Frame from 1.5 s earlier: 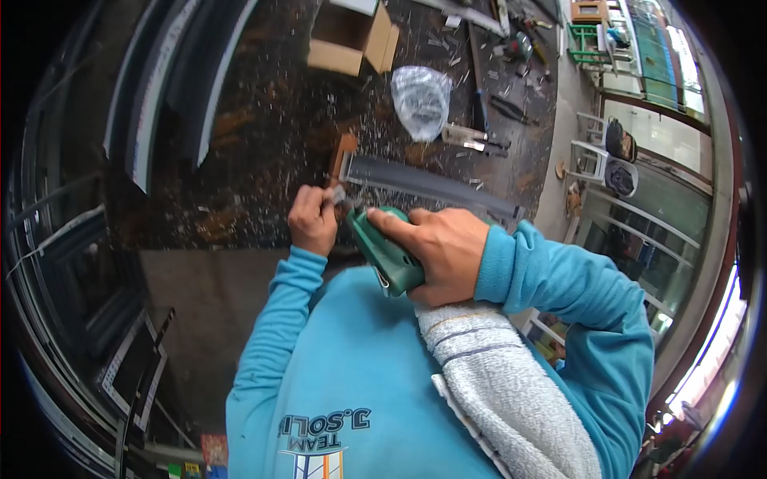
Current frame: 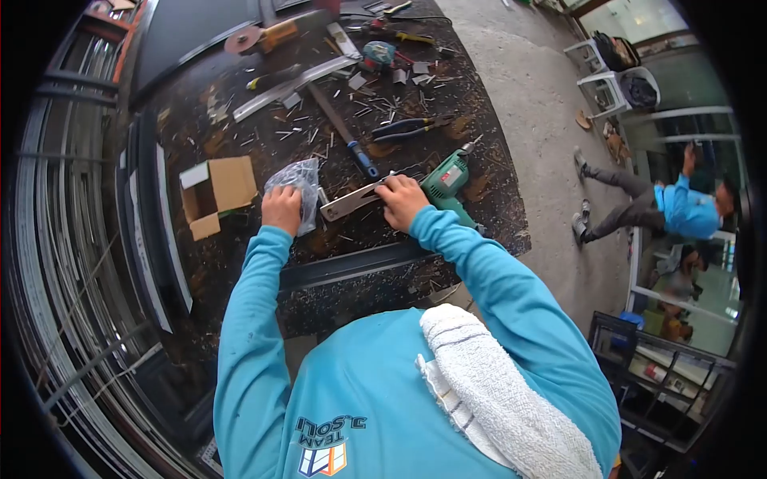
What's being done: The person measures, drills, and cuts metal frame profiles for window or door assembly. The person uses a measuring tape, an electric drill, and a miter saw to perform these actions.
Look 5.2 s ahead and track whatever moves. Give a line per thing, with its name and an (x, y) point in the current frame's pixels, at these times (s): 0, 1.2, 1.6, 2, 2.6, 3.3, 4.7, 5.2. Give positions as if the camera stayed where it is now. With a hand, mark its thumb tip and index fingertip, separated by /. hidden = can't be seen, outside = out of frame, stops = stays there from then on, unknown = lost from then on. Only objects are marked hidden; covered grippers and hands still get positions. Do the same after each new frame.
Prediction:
hand rivet gun: (360, 199) (415, 207) (418, 228) (413, 236) (412, 304) (313, 289) (295, 293) (294, 294)
clear plastic bag of rivets: (296, 189) (302, 206) (295, 210) stops
small silver rivet: hidden hidden (328, 206) (361, 212) (354, 314) hidden hidden hidden
left hand: (295, 202)/(296, 197) (305, 226)/(300, 222) (321, 208)/(317, 204) (340, 216)/(341, 217) (351, 308)/(356, 319) (250, 288)/(245, 294) (261, 287)/(256, 280) (268, 285)/(259, 280)
right hand: (389, 207)/(382, 192) (408, 247)/(400, 236) (414, 253)/(405, 250) (411, 260)/(400, 259) (445, 317)/(424, 299) (309, 309)/(317, 296) (295, 314)/(302, 299) (285, 317)/(299, 305)

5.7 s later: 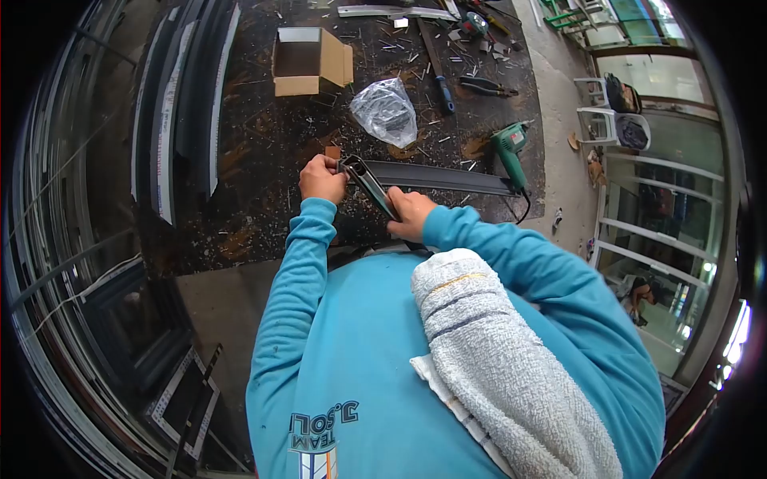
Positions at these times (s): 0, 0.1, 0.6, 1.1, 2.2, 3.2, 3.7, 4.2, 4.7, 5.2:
green electric drill: (511, 139) (511, 139) (511, 139) (511, 139) (508, 142) (427, 218) (415, 217) (413, 204) (425, 191) (519, 128)
hand rivet gun: (376, 194) (383, 190) (372, 202) (370, 187) (443, 113) stops
dark grey metal profile: (431, 177) (423, 175) (433, 176) (430, 177) (436, 188) (435, 185) (431, 183) (432, 181) (391, 183) (451, 184)
left hand: (344, 175)/(333, 166) (344, 173)/(334, 166) (337, 172)/(332, 164) (343, 174)/(333, 165) (360, 200)/(365, 168) (356, 200)/(358, 172) (354, 200)/(354, 172) (354, 199)/(355, 171) (358, 199)/(355, 171) (395, 124)/(396, 118)
right hand: (386, 220)/(397, 212) (404, 219)/(410, 210) (397, 256)/(388, 220) (406, 232)/(402, 217) (497, 161)/(529, 142) (460, 246)/(423, 191) (446, 245)/(408, 188) (442, 227)/(404, 175) (460, 210)/(412, 165) (511, 146)/(531, 122)

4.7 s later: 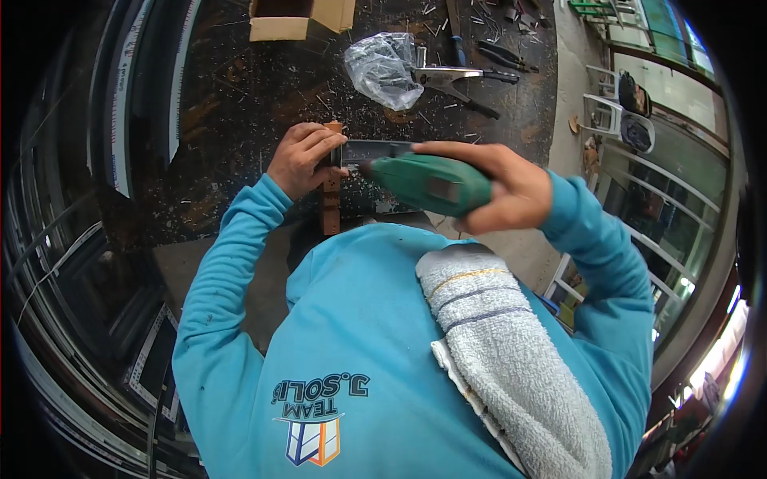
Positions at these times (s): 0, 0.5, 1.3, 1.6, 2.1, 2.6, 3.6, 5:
green electric drill: (431, 183) (534, 109) (523, 107) stops
hand rivet gun: (455, 78) (455, 78) (497, 65) (510, 90) (527, 106) (554, 138) (388, 182) (368, 150)
clear plastic bag of rivets: (385, 69) (389, 62) (374, 51) (380, 46) (370, 77) stops
dark grey metal profile: (383, 152) (452, 161) (452, 161) (452, 161) (452, 161) (452, 161) (363, 142) (431, 175)
small silver rivet: hidden hidden hidden hidden (441, 36) (580, 110) hidden hidden
left hand: (342, 171)/(343, 138) (398, 83)/(400, 76) (380, 51)/(378, 46) (385, 47)/(375, 48) (438, 43)/(436, 35) (570, 96)/(567, 101) (338, 179)/(324, 169) (338, 176)/(326, 177)
right hand: (475, 223)/(421, 151) (524, 128)/(549, 106) (518, 103)/(517, 92) (513, 114)/(516, 99) (523, 123)/(524, 107) (553, 149)/(546, 130) (382, 195)/(392, 173) (377, 171)/(385, 144)

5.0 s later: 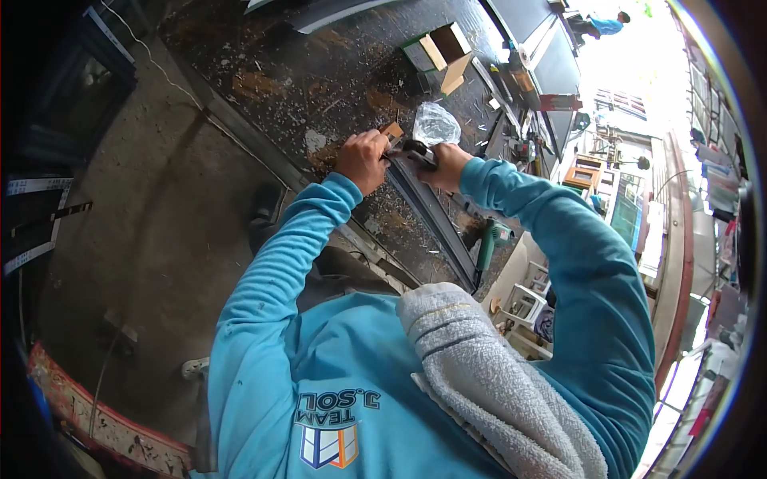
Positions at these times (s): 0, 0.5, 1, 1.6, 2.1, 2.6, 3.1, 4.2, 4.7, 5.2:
hand rivet gun: (422, 158) (431, 192) (433, 190) (424, 180) (518, 173) (493, 153) stops
dark grey metal profile: (434, 218) (444, 228) (444, 228) (444, 228) (444, 228) (433, 210) (455, 218) (534, 251) (523, 92) (452, 8)
notched wooden block: (389, 133) (389, 133) (389, 133) (389, 133) (389, 133) (389, 133) (396, 144) hidden (350, 153) (350, 153)
left hand: (385, 159)/(384, 148) (438, 213)/(445, 227) (426, 221)/(441, 225) (460, 244)/(441, 227) (381, 245)/(373, 234) (350, 193)/(342, 167) (392, 173)/(387, 141) (477, 197)/(498, 155) (447, 116)/(454, 74) (443, 15)/(412, 6)
right hand: (416, 175)/(430, 166) (420, 190)/(434, 196) (432, 183)/(433, 186) (413, 198)/(420, 202) (535, 195)/(536, 193) (429, 203)/(438, 184) (445, 215)/(454, 189) (581, 297)/(577, 292) (546, 117)/(533, 112) (453, 212)/(447, 203)

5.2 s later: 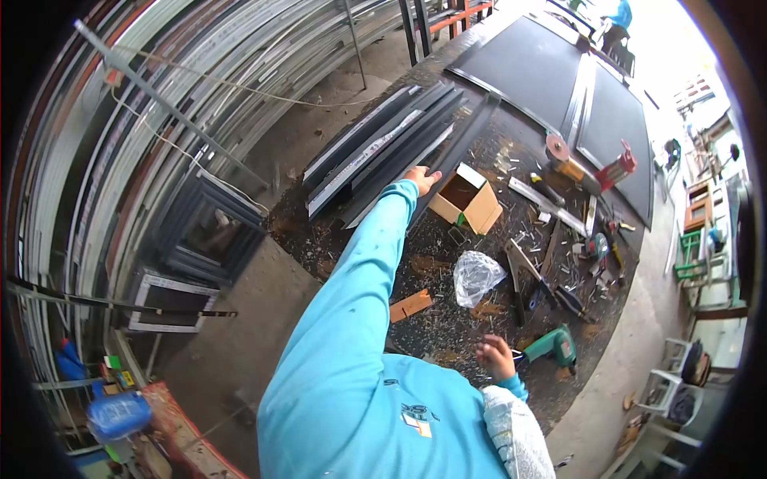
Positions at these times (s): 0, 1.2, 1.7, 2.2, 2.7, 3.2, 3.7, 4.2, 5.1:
green electric drill: (558, 346) (558, 346) (558, 346) (558, 346) (567, 338) (586, 391) (565, 365) stops
dark grey metal profile: (453, 156) (453, 188) stops
dark grey metal profile: (401, 146) (410, 137) (535, 190) (392, 321) (436, 367) (474, 369) (477, 359) (456, 352) (451, 346)
left hand: (443, 173)/(424, 169) (382, 143)/(380, 136) (444, 297)/(453, 274) (382, 314)/(402, 305) (427, 364)/(452, 356) (470, 366)/(494, 361) (475, 365)/(497, 357) (390, 325)/(384, 309) (394, 325)/(388, 319)
right hand: (487, 348)/(486, 338) (471, 363)/(478, 357) (467, 233)/(505, 206) (446, 352)/(453, 328) (555, 330)/(560, 351) (571, 414)/(595, 384) (529, 390)/(553, 365) (490, 401)/(496, 373) (482, 395)/(488, 366)

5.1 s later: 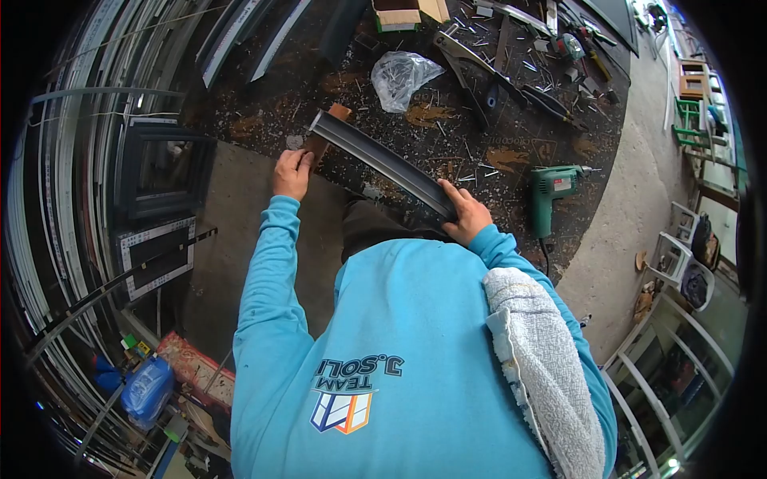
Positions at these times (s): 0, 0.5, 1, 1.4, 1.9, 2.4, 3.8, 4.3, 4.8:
green electric drill: (556, 182) (555, 180) (623, 224) (601, 184) (302, 113) (283, 96) (277, 129) (285, 119) (295, 116)
dark grey metal profile: (401, 171) (424, 187) (429, 163) (411, 156) (351, 133) (341, 131) (367, 136) (373, 139) (351, 130)
left hand: (311, 155)/(305, 151) (415, 198)/(435, 166) (429, 178)/(434, 151) (422, 180)/(427, 140) (414, 145)/(411, 130) (404, 134)/(396, 128) (409, 151)/(411, 135) stops
right hand: (448, 226)/(444, 182) (535, 187)/(583, 186) (627, 240)/(617, 225) (600, 266)/(599, 193) (297, 134)/(302, 82) (271, 108)/(286, 72) (272, 150)/(279, 99) (271, 138)/(289, 94) (285, 135)/(302, 95)

